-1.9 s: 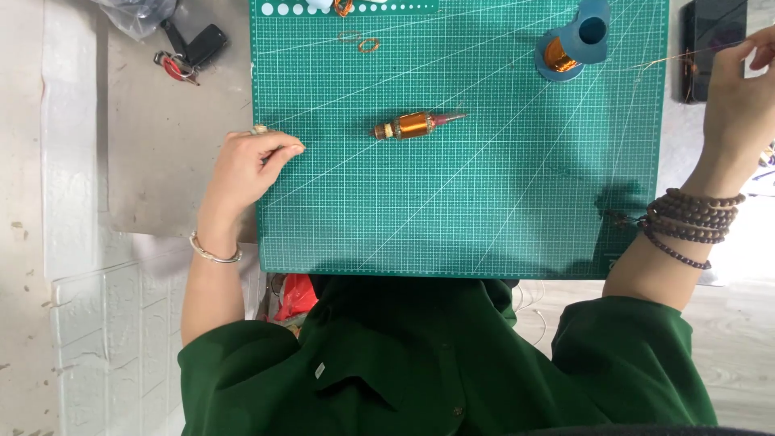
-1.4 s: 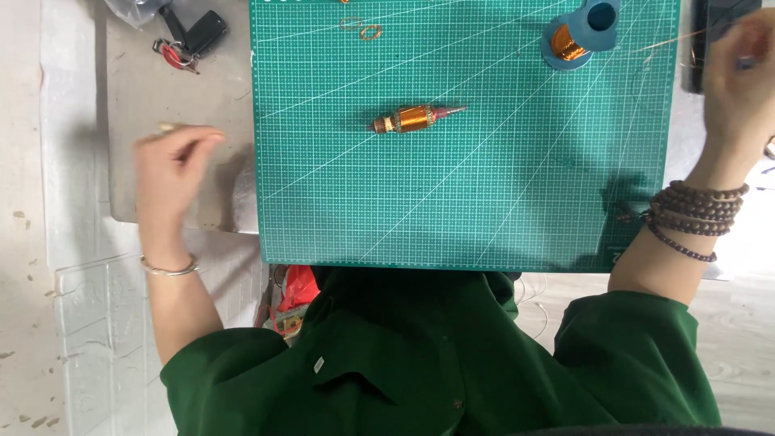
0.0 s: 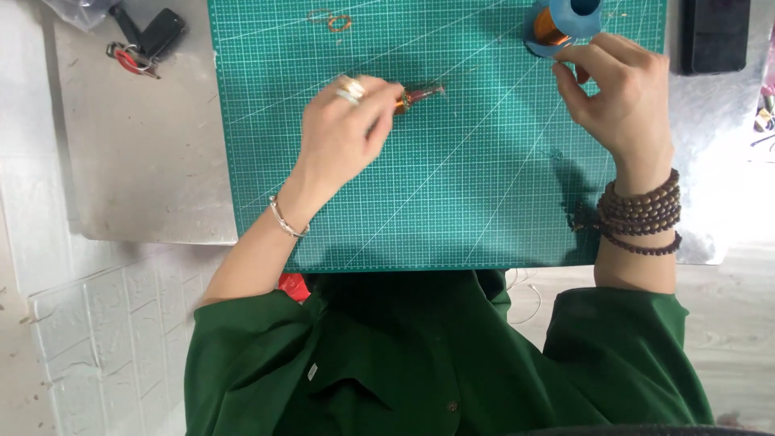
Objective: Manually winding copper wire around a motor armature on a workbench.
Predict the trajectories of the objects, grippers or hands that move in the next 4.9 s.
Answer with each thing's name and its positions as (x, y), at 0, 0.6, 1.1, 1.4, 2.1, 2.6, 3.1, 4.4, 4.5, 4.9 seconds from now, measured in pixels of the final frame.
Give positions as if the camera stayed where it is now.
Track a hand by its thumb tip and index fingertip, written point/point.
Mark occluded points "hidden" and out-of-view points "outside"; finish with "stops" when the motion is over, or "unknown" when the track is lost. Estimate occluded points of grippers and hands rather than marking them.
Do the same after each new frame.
thin copper wire strand: (472, 75) (503, 69) (539, 83) (541, 70) (515, 58) (528, 96) (524, 80) (500, 85) (497, 85) (508, 74)
left hand: (390, 101)/(399, 90) (438, 90)/(450, 80) (543, 93)/(564, 46) (528, 90)/(530, 94) (454, 91)/(441, 70) (317, 85)/(318, 61) (381, 83)/(372, 54) (291, 115)/(287, 120) (271, 117)/(269, 123) (211, 120)/(211, 123)
right hand: (560, 58)/(559, 65) (561, 58)/(552, 62) (576, 77)/(555, 73) (610, 60)/(583, 56) (578, 64)/(561, 55) (569, 82)/(553, 70) (554, 92)/(551, 94) (580, 70)/(590, 74) (584, 70)/(599, 76) (627, 52)/(642, 56)

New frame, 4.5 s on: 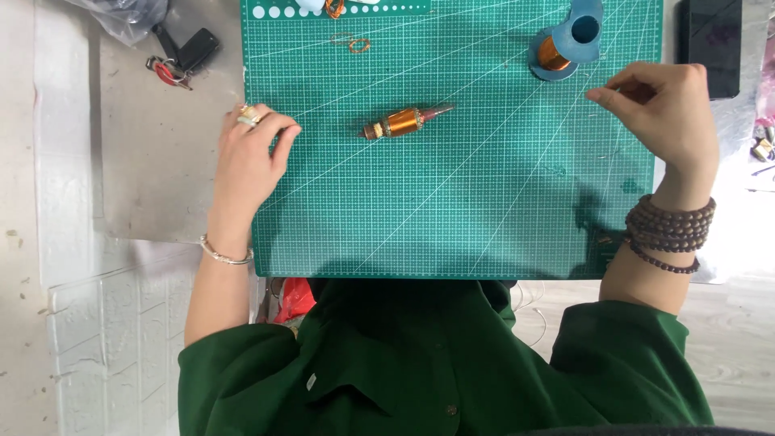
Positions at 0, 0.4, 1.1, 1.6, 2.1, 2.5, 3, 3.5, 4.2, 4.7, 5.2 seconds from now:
copper-wound motor armature: (402, 121) (402, 121) (402, 121) (402, 121) (402, 121) (402, 121) (402, 121) (402, 121) (402, 121) (411, 122) (432, 135)
thin copper wire strand: (509, 103) (518, 94) (530, 92) (532, 99) (496, 130) (628, 127) (431, 177) (438, 178) (351, 125) (342, 130) (351, 137)
left hand: (298, 126)/(294, 132) (243, 126)/(242, 129) (180, 130)/(172, 139) (61, 151)/(64, 147) (111, 163)/(132, 173) (216, 169)/(204, 180) (464, 236)/(433, 240) (456, 248)/(438, 263) (303, 134)/(263, 153) (203, 111)/(171, 158) (220, 116)/(189, 161)
right hand: (590, 93)/(604, 98) (630, 79)/(644, 83) (715, 61)/(721, 61) (715, 76)/(719, 75) (660, 91)/(683, 68) (672, 80)/(668, 123) (471, 148)/(429, 169) (453, 125)/(423, 121) (470, 132)/(473, 117) (583, 102)/(585, 107) (607, 121)/(609, 117)

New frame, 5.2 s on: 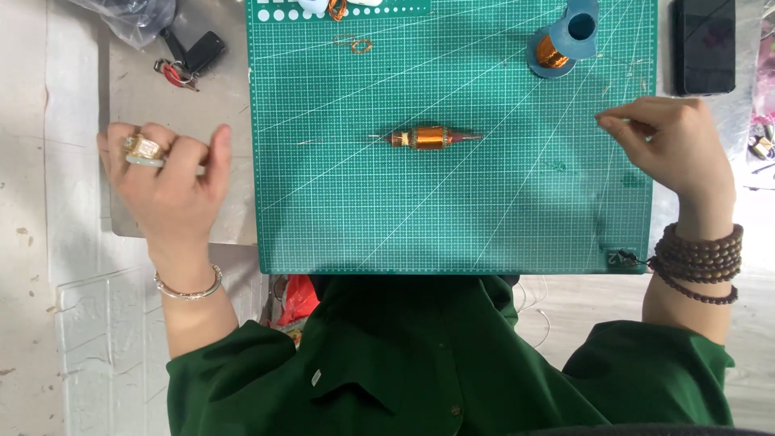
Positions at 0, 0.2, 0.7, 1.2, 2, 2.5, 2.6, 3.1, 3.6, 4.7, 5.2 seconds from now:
thin copper wire strand: (351, 140) (342, 133) (388, 156) (442, 165) (434, 154) (428, 146) (425, 145) (375, 136) (409, 97) (403, 121) (376, 104)
left hand: (225, 121)/(195, 165) (282, 155)/(245, 168) (480, 246)/(451, 242) (491, 266)/(485, 253) (435, 152)/(433, 151) (428, 151)/(423, 151) (422, 148)/(420, 149) (324, 116)/(337, 115) (321, 114)/(321, 107) (350, 119)/(367, 110) (256, 89)/(273, 80)
right hand: (601, 123)/(603, 119) (581, 148)/(593, 90) (477, 181)/(427, 166) (466, 116)/(429, 119) (420, 164)/(431, 191) (432, 144)/(429, 169) (429, 146)/(427, 171) (426, 146)/(418, 166) (450, 121)/(441, 139) (444, 137)/(441, 156) (454, 126)/(449, 143)

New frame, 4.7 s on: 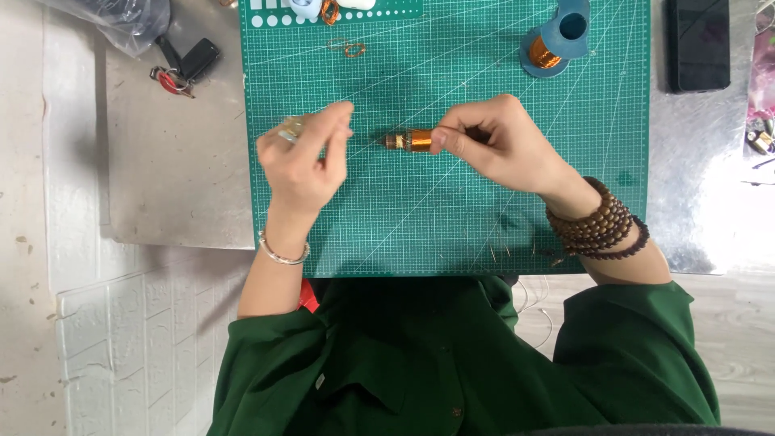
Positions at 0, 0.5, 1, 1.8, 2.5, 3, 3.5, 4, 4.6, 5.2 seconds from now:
thin copper wire strand: (394, 121) (366, 105) (420, 105) (445, 125) (447, 82) (444, 53) (441, 102) (441, 99) (431, 122) (456, 88)
left hand: (341, 121)/(357, 111) (246, 92)/(262, 83) (337, 140)/(360, 133) (432, 128)/(444, 123) (361, 64)/(369, 72) (357, 73)/(376, 58) (409, 99)/(418, 92) (411, 112)/(421, 107) (416, 122)/(420, 121) (394, 112)/(408, 109)
right hand: (435, 136)/(433, 156) (445, 125)/(440, 143) (453, 111)/(447, 130) (448, 128)/(456, 153) (486, 77)/(488, 106) (499, 51)/(489, 56) (459, 91)/(445, 79) (457, 111)/(448, 105) (444, 122)/(437, 125) (489, 73)/(494, 87)

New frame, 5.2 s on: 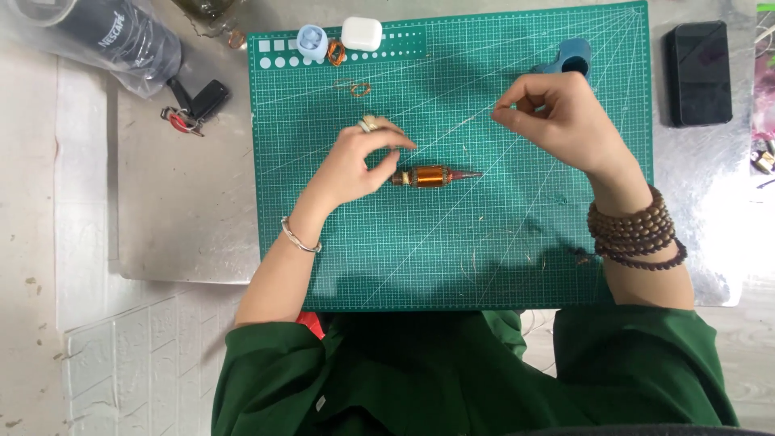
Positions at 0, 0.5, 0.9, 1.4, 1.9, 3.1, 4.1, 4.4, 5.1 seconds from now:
thin copper wire strand: (460, 127) (498, 124) (469, 153) (475, 179) (470, 161) (467, 202) (466, 194) (468, 193) (456, 190)
left hand: (399, 149)/(413, 146) (411, 179)/(420, 175) (412, 175)/(420, 173) (416, 178)/(420, 172) (415, 179)/(419, 173) (412, 181)/(416, 176) (410, 167)/(415, 163) (412, 164)/(418, 161) (410, 173)/(415, 169)
right hand: (493, 114)/(498, 127) (585, 84)/(578, 88) unknown

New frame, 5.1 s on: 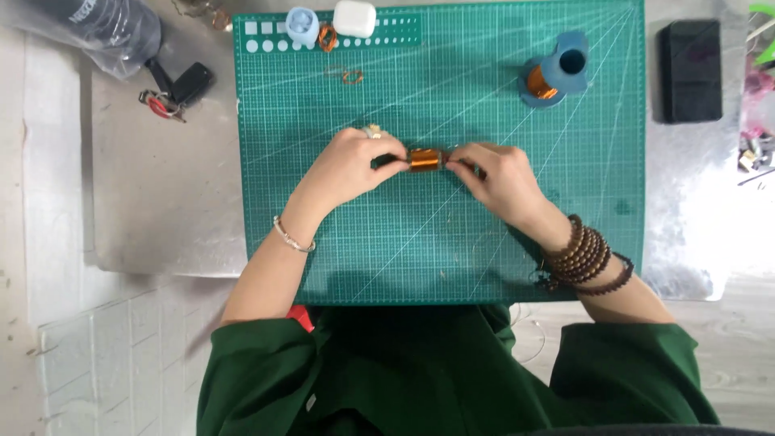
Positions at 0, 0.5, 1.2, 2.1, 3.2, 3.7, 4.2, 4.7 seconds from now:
thin copper wire strand: (451, 182) (453, 192) (474, 150) (494, 159) (491, 168) (471, 161) (354, 177) (340, 176)
left hand: (404, 164)/(409, 159) (404, 166)/(407, 164) (396, 167)/(393, 166) (405, 166)/(400, 154) (340, 174)/(336, 179) (297, 194)/(294, 198) (234, 200)/(233, 204) (200, 202)/(200, 205)
right hand: (452, 163)/(450, 160) (456, 159)/(453, 158) (487, 170)/(480, 151) (545, 158)/(545, 158) (514, 168)/(515, 171) (496, 144)/(496, 144) (488, 151)/(475, 154) (455, 160)/(449, 148)

